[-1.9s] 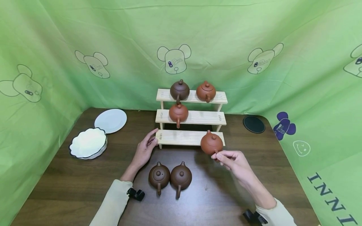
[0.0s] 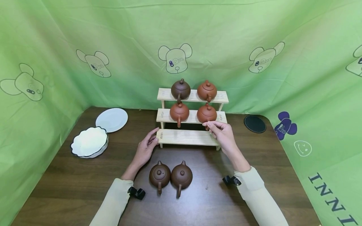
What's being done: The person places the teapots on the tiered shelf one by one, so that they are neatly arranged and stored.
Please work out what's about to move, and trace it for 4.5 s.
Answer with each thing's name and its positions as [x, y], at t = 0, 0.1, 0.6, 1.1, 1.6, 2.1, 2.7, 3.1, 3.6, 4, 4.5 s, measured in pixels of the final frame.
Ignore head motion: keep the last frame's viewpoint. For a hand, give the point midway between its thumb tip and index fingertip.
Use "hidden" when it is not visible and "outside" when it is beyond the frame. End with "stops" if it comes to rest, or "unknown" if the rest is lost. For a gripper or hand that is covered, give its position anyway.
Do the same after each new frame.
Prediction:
right hand: [208, 124] [209, 124] [214, 129] [216, 144] [207, 161] [200, 180] [190, 194] [187, 198] stops

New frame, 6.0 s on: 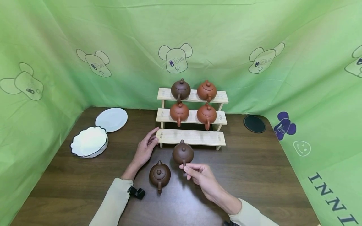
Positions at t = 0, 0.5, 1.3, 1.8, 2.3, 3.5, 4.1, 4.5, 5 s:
dark brown clay teapot: [183, 154] [175, 144] [173, 135] stops
right hand: [183, 169] [176, 158] [172, 147] [172, 146] [173, 148] [178, 166] [176, 179] [171, 190] [164, 195]

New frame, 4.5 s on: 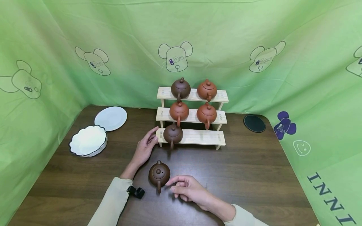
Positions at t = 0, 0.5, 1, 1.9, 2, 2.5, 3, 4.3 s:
dark brown clay teapot: [159, 174] [159, 174] [161, 176] [165, 175] [166, 173] [180, 168] [193, 156] [210, 138]
right hand: [170, 190] [164, 195] [168, 195] [171, 190] [172, 190] [186, 184] [198, 171] [213, 149]

